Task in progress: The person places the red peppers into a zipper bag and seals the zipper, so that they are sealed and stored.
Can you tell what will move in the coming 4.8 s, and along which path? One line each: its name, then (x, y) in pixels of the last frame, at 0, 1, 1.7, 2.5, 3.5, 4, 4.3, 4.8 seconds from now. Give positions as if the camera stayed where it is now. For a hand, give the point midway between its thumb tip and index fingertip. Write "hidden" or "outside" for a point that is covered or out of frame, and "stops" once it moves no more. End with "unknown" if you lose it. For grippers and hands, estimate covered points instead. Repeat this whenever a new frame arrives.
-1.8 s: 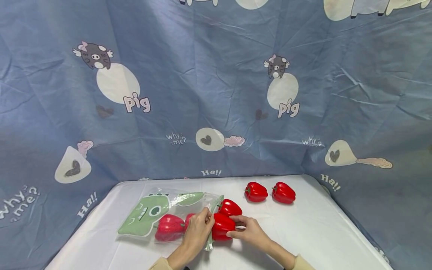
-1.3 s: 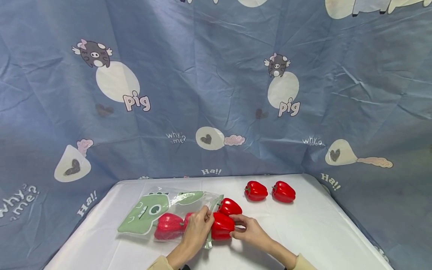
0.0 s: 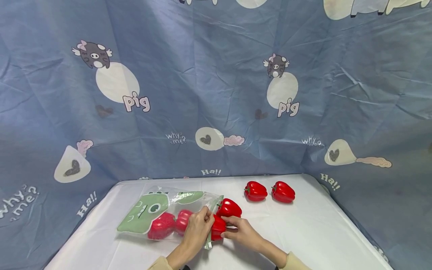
red bell pepper: (215, 227) (212, 228) (195, 217) stops
red bell pepper: (161, 227) (155, 226) stops
red bell pepper: (185, 221) (180, 219) stops
right hand: (216, 226) (208, 227) (205, 228) (212, 226) (236, 217) (242, 210) (240, 208) (235, 206)

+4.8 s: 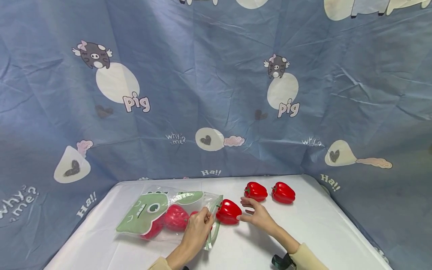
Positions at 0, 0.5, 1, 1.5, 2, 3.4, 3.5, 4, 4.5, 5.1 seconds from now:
red bell pepper: (229, 212) (228, 212) (229, 212) (229, 213) (232, 212) (226, 210) (225, 210) (220, 211) (217, 210) (211, 209)
right hand: (235, 207) (231, 209) (230, 212) (231, 213) (234, 210) (227, 207) (226, 208) (222, 209) (220, 210) (215, 209)

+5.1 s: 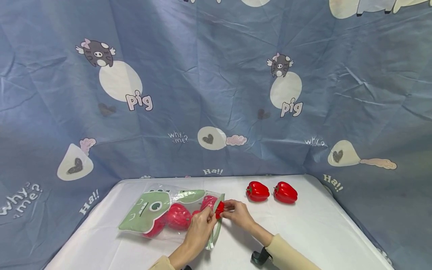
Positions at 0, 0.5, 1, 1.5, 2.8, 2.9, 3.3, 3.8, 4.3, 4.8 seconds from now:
right hand: (217, 209) (216, 208) (216, 209) (222, 209) (254, 192) (255, 191) (257, 189) (256, 188) (255, 189) (254, 194)

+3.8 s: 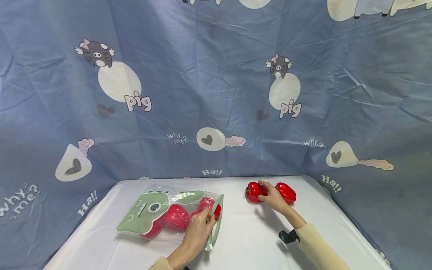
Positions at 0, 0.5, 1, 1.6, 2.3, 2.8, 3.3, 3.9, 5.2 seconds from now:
red bell pepper: (209, 208) (209, 208) (209, 208) (209, 208) (209, 208) (209, 208) (204, 207) (198, 205) (190, 203)
red bell pepper: (256, 193) (255, 194) (253, 195) (252, 195) (243, 204) (236, 213) (230, 212) (223, 211) (211, 207)
right hand: (255, 188) (254, 190) (253, 195) (252, 197) (243, 204) (236, 211) (231, 211) (225, 212) (215, 209)

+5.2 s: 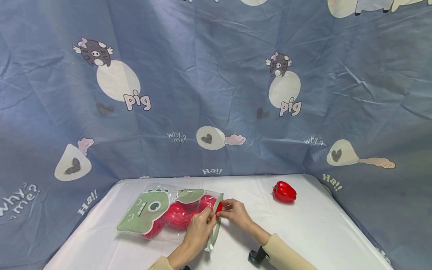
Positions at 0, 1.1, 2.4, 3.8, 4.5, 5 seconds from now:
right hand: (214, 208) (214, 209) (239, 206) (282, 188) (287, 194) (284, 195)

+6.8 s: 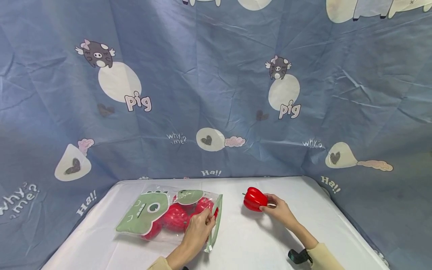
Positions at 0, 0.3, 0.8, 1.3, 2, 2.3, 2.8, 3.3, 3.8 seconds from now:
red bell pepper: (185, 202) (185, 202) (185, 202) (185, 202) (177, 197) (175, 196) (172, 196) (168, 195) (164, 196)
red bell pepper: (206, 208) (206, 208) (206, 208) (204, 207) (197, 206) (195, 205) (193, 205) (189, 204) (185, 204)
red bell pepper: (256, 200) (247, 205) (237, 213) (231, 214) (223, 212) (219, 211) (215, 209) (210, 208) (205, 207)
right hand: (257, 201) (249, 206) (238, 212) (232, 213) (224, 212) (220, 210) (219, 209) (214, 210) (210, 209)

